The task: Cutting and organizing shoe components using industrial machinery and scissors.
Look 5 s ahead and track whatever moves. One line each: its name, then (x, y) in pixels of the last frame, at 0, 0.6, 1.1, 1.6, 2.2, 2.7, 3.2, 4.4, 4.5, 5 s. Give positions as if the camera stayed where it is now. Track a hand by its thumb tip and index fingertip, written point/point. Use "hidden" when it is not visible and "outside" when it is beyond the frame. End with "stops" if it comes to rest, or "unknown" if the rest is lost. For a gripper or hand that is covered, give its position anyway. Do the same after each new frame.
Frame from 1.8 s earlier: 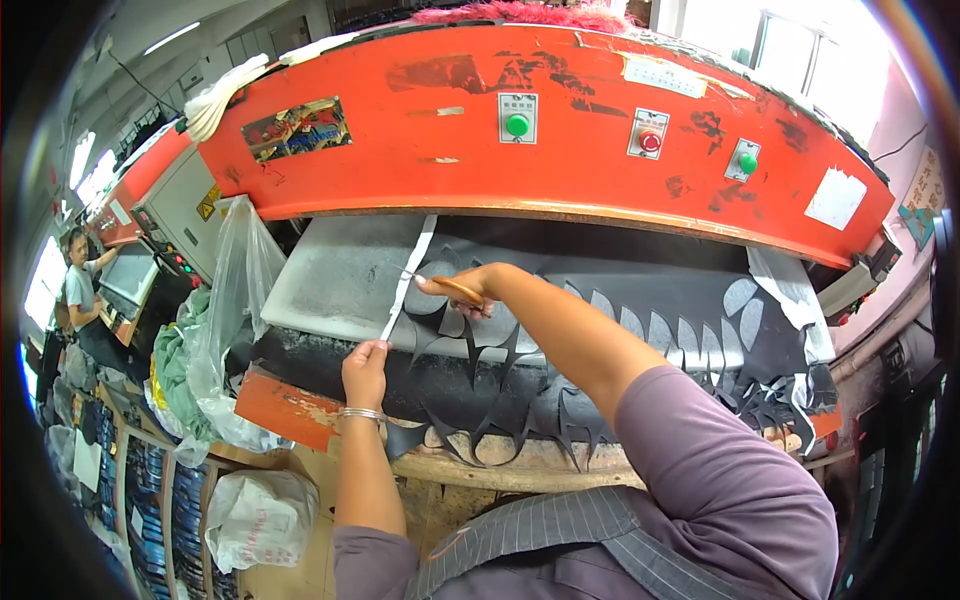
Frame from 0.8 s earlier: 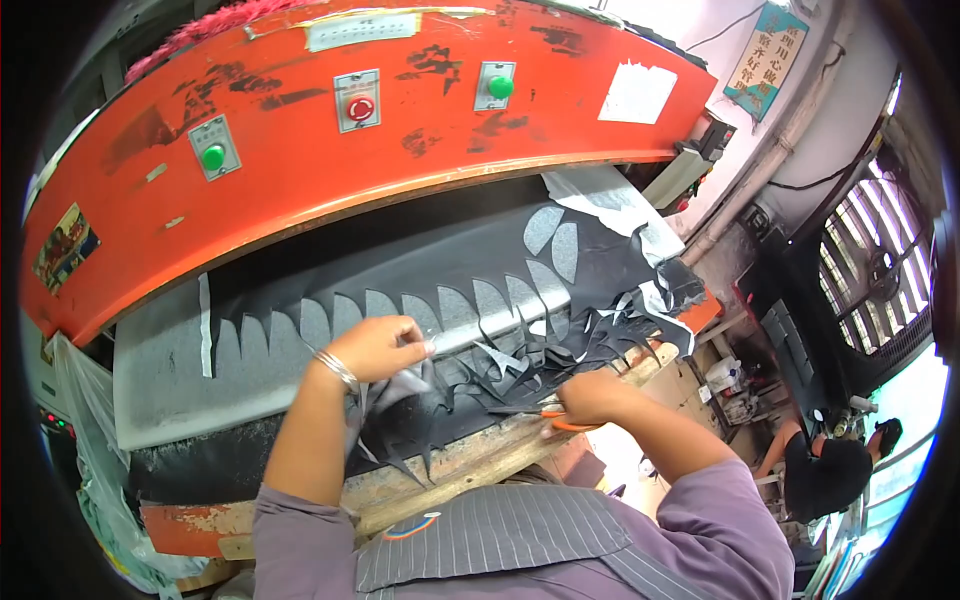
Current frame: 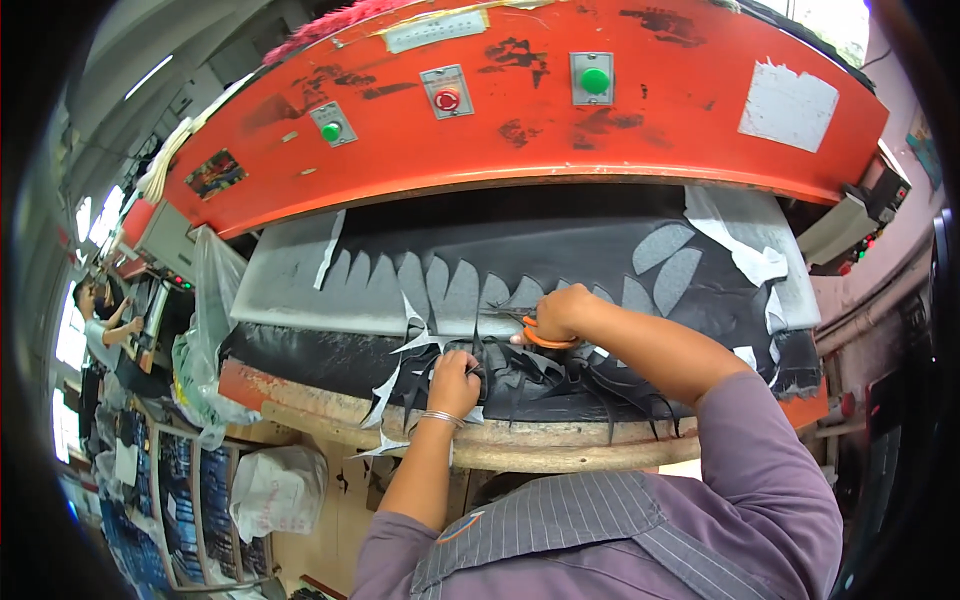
orange-handled scissors: (530, 325) (502, 323) (425, 307) (527, 350) (684, 274) (733, 243) (725, 295) (642, 358) (641, 358) (628, 371)
large black leather offcut with white backing: (727, 300) (727, 300) (727, 300) (727, 300) (727, 300) (753, 289) (757, 296) stops
bunch of black and white leather scraps: (502, 382) (496, 370) (468, 390) (493, 403) (524, 394) (524, 394) (524, 394) (521, 390) (520, 389) (528, 394)
left hand: (470, 375)/(471, 367) (468, 373)/(467, 368) (448, 404)/(448, 397) (459, 438)/(461, 432) (599, 391)/(598, 370) (649, 354)/(619, 337) (665, 355)/(650, 355) (605, 380)/(605, 368) (601, 381)/(602, 370) (586, 376)/(587, 367)
right hand: (513, 341)/(559, 328) (486, 339)/(529, 321) (410, 326)/(459, 312) (518, 368)/(548, 343) (671, 286)/(704, 287) (723, 256)/(743, 230) (721, 311)/(735, 293) (662, 362)/(652, 328) (661, 367)/(656, 337) (643, 374)/(646, 350)

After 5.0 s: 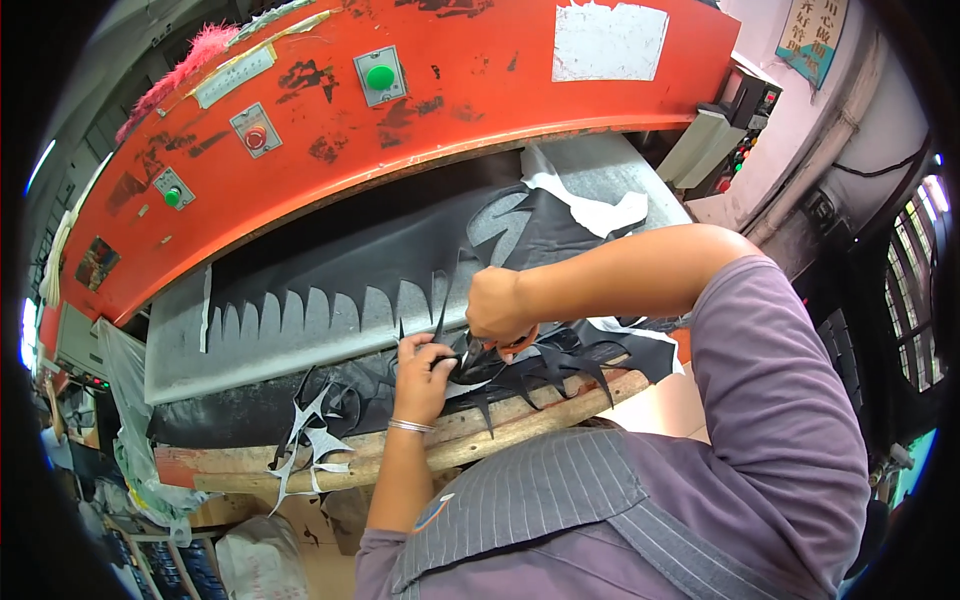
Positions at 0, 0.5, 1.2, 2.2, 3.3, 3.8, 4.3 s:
orange-handled scissors: (492, 348) (499, 361) (495, 297) (501, 197) (540, 193) (641, 240) (642, 270)
large black leather offcut with white backing: (558, 240) (558, 240) (558, 240) (558, 240) (653, 294) (629, 297) (482, 244)
bunch of black and white leather scraps: (398, 397) (395, 397) (413, 394) (599, 352) stops
left hand: (452, 365)/(450, 355) (439, 360)/(435, 352) (444, 379)/(437, 369) (534, 340)/(528, 331) (528, 385)/(517, 383) (534, 281)/(539, 304) (388, 223)/(403, 207)
right hand: (508, 347)/(505, 322) (507, 373)/(506, 338) (488, 279)/(491, 329) (524, 173)/(478, 197) (572, 166)/(530, 180) (641, 226)/(615, 260) (673, 264)/(596, 288)

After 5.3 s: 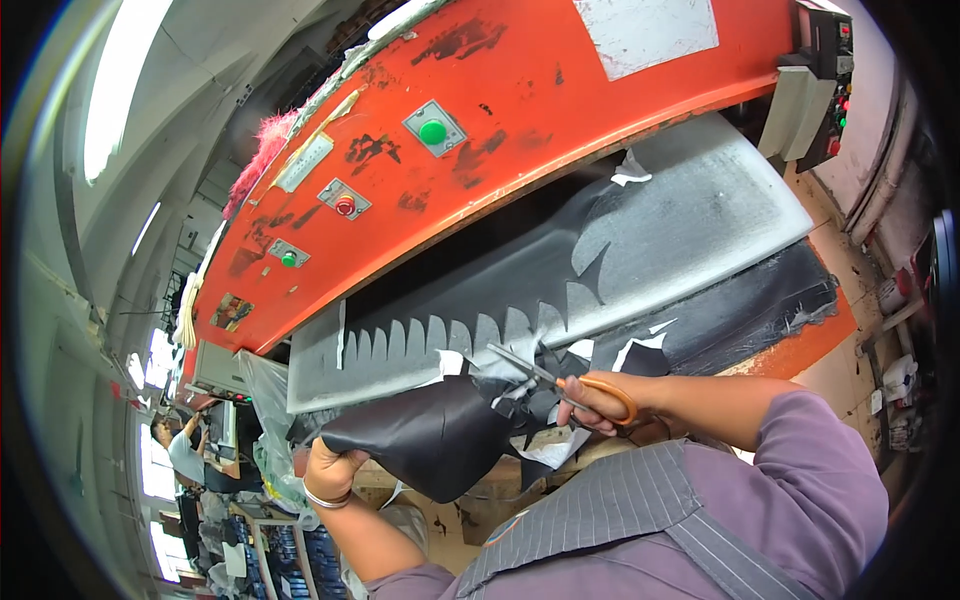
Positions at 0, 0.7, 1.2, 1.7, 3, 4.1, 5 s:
orange-handled scissors: (564, 385) (496, 414) (504, 434) (504, 468) (605, 429) (643, 427) (573, 333)
large black leather offcut with white backing: (427, 432) (390, 455) (383, 466) (382, 495) (496, 528) (495, 492) (531, 364)
left hand: (371, 454)/(363, 423) (339, 498)/(324, 433) (331, 497)/(324, 411) (327, 498)/(337, 423) (537, 477)/(562, 456) (582, 446)/(577, 410) (512, 357)/(512, 340)
right hand: (567, 377)/(565, 426) (504, 401)/(501, 455) (507, 422)/(492, 469) (508, 455)/(490, 505) (617, 458)/(587, 442) (664, 443)/(643, 441) (585, 387)/(574, 363)

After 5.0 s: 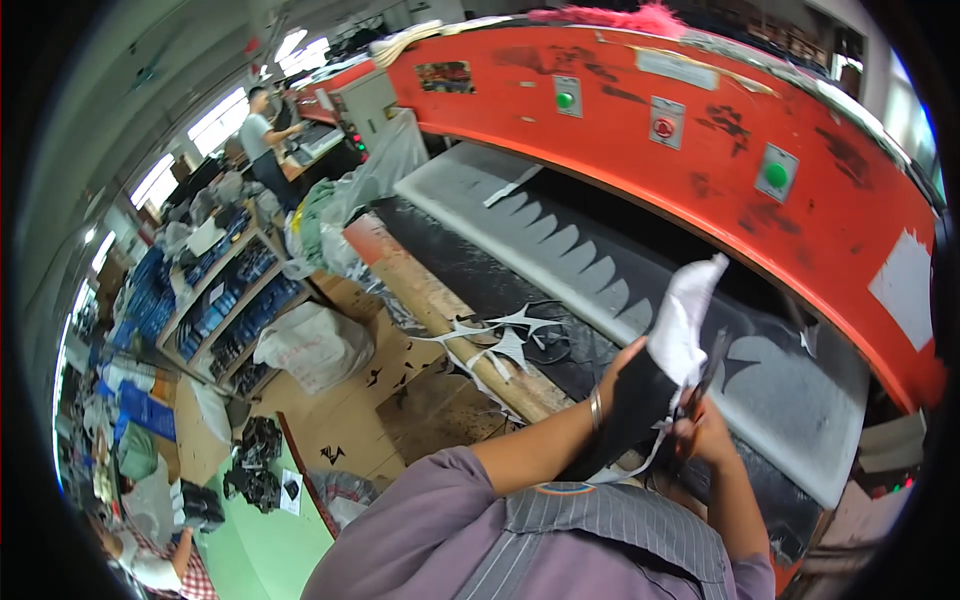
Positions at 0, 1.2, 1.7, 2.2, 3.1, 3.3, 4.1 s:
orange-handled scissors: (701, 390) (703, 430) (727, 411) (674, 363) (614, 334) (661, 277) hidden
large black leather offcut with white backing: (653, 375) (548, 260) (606, 240) (614, 207) (573, 157) (426, 140) (683, 295)
left hand: (662, 358)/(671, 348) (529, 227)/(514, 250) (588, 233)/(573, 240) (598, 200)/(582, 201) (538, 159)/(515, 180) (376, 164)/(388, 170) (659, 361)/(679, 315)
right hand: (669, 431)/(673, 408) (690, 443)/(710, 439) (718, 429)/(749, 399) (668, 391)/(707, 364) (610, 394)/(639, 363) (681, 310)/(711, 282) (728, 414)/(711, 357)

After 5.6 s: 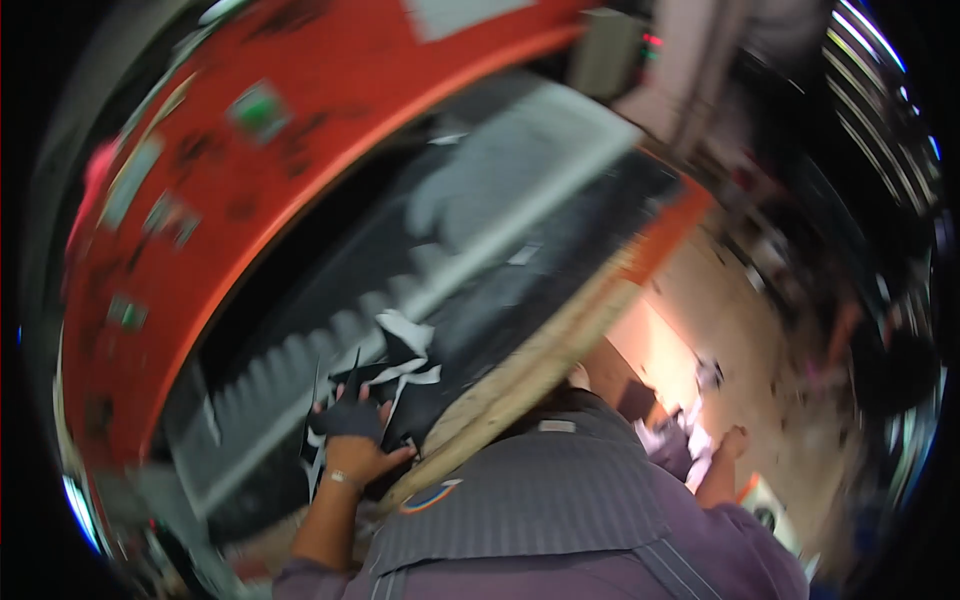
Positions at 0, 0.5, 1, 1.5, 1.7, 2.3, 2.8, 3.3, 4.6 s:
bunch of black and white leather scraps: (367, 393) (305, 476) (300, 495) (175, 557) (133, 568) (360, 380) (290, 459) (207, 571) hidden
large clear plastic scrap bag: (221, 536) (221, 536) (221, 536) (221, 536) (221, 536) (221, 536) (221, 536) (221, 536) (229, 576)
left hand: (412, 454)/(387, 401) (335, 483)/(292, 471) (299, 499)/(272, 495) (164, 553)/(144, 547) unknown
right hand: (734, 425)/(735, 427) (529, 236)/(526, 221) (415, 361)/(393, 353) (192, 518)/(190, 530) (106, 492)/(106, 484) (390, 370)/(371, 329) (349, 480)/(323, 433) (193, 516)/(194, 507) (267, 513)/(260, 507)

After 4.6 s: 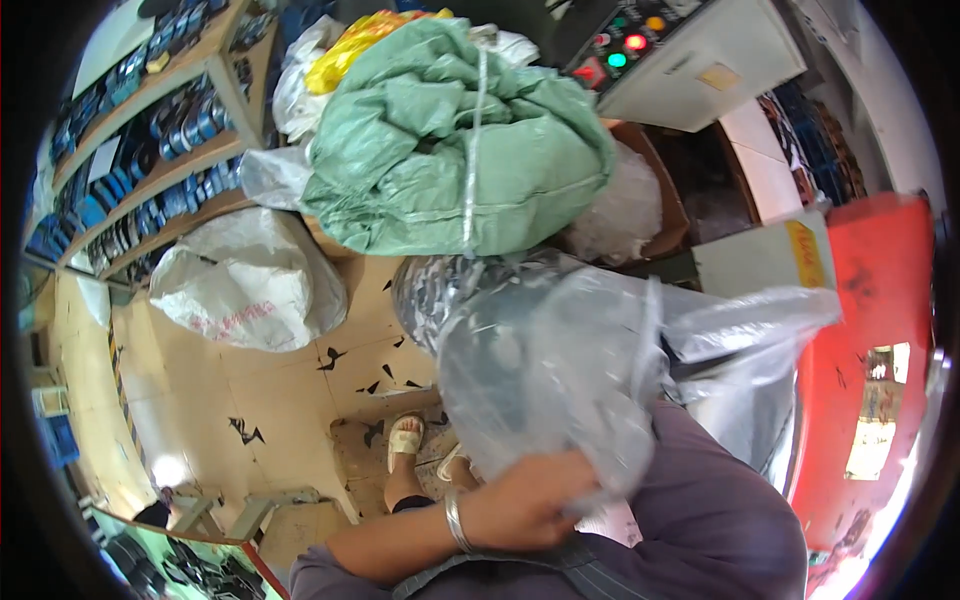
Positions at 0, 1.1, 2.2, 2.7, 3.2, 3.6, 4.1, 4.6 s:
large clear plastic scrap bag: (555, 367) (619, 335) (545, 115) (545, 115) (545, 115) (545, 115) (545, 115) hidden
left hand: (575, 519)/(607, 485) (470, 324)/(432, 220) outside/(662, 596) (666, 588)/(670, 575) outside outside outside outside
right hand: (536, 322)/(543, 301) (670, 491)/(688, 463) outside outside outside outside outside outside

